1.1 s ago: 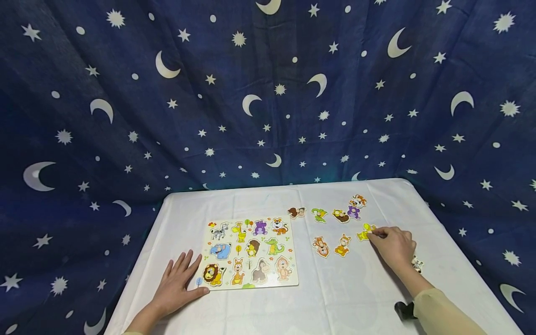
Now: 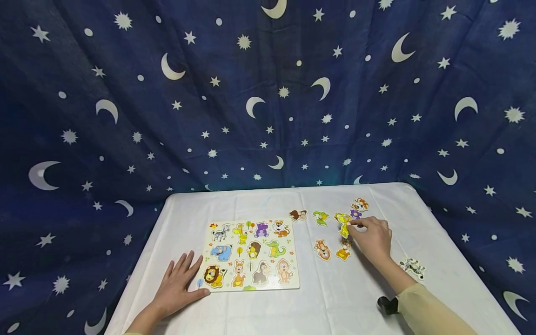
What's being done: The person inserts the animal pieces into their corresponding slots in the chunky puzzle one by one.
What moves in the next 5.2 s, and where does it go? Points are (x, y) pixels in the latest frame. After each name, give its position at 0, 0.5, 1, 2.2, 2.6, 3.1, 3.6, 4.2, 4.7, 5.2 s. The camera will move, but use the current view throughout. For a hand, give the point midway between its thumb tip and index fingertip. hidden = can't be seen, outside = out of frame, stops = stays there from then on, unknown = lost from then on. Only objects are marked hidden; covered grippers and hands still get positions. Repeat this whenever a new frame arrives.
yellow giraffe puzzle piece: (343, 224) (306, 221) (269, 228) (241, 234) stops
right hand: (353, 226) (313, 222) (272, 227) (246, 233) (245, 233) (244, 233) (243, 233) (244, 233) (243, 233) (244, 229)

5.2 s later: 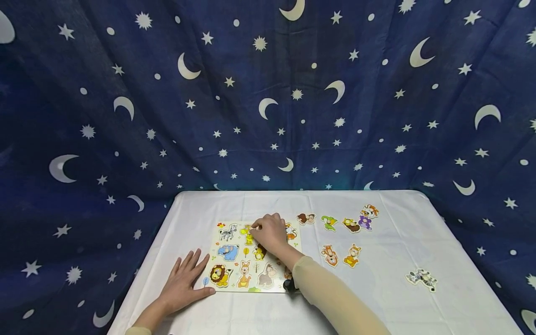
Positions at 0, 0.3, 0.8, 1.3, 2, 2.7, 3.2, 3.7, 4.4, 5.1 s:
orange kangaroo puzzle piece: (353, 256) (353, 256) (353, 256) (353, 256) (353, 256) (353, 256) (350, 256) (351, 256) (351, 257) (337, 248)
right hand: (252, 230) (265, 226) (287, 222) (324, 229) (353, 244) (357, 257) (357, 257) (357, 258) (357, 258) (342, 248)

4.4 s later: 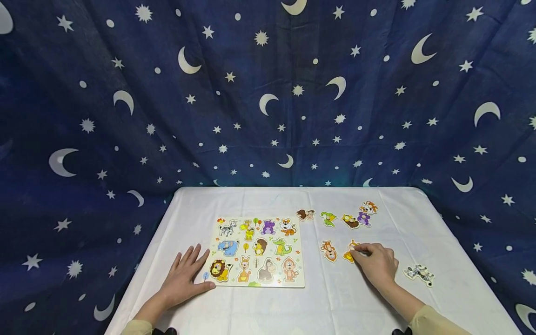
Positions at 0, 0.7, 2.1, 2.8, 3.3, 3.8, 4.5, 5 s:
orange kangaroo puzzle piece: (351, 252) (337, 244) (279, 247) (257, 255) (249, 267) (245, 270) stops
right hand: (356, 253) (342, 243) (280, 247) (256, 257) (248, 266) (246, 270) stops

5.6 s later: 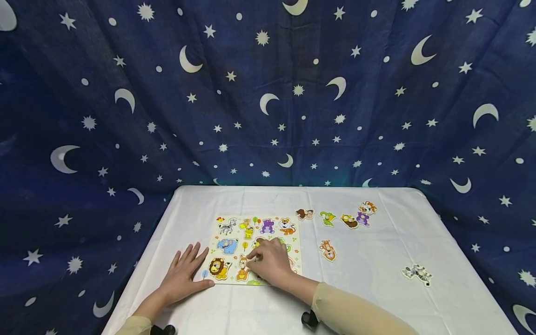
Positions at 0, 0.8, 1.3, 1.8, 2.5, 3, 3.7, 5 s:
right hand: (248, 263) (284, 241) (315, 227) (333, 220) (332, 218) (331, 218) (330, 219) (333, 227)

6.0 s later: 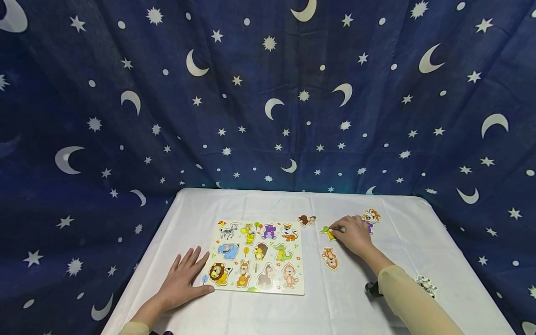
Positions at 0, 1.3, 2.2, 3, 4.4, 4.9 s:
green crocodile puzzle piece: (328, 233) (315, 227) (292, 240) (284, 250) stops
right hand: (333, 233) (320, 228) (298, 241) (289, 250) (285, 254) (284, 254)

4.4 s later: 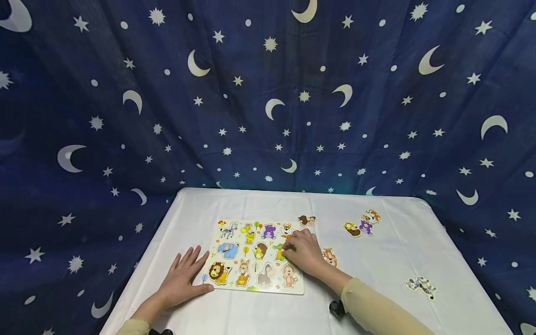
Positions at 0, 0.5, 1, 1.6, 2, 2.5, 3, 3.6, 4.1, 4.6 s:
right hand: (284, 254) (284, 254) (306, 234) (323, 229) (328, 237) (331, 249) (333, 256) stops

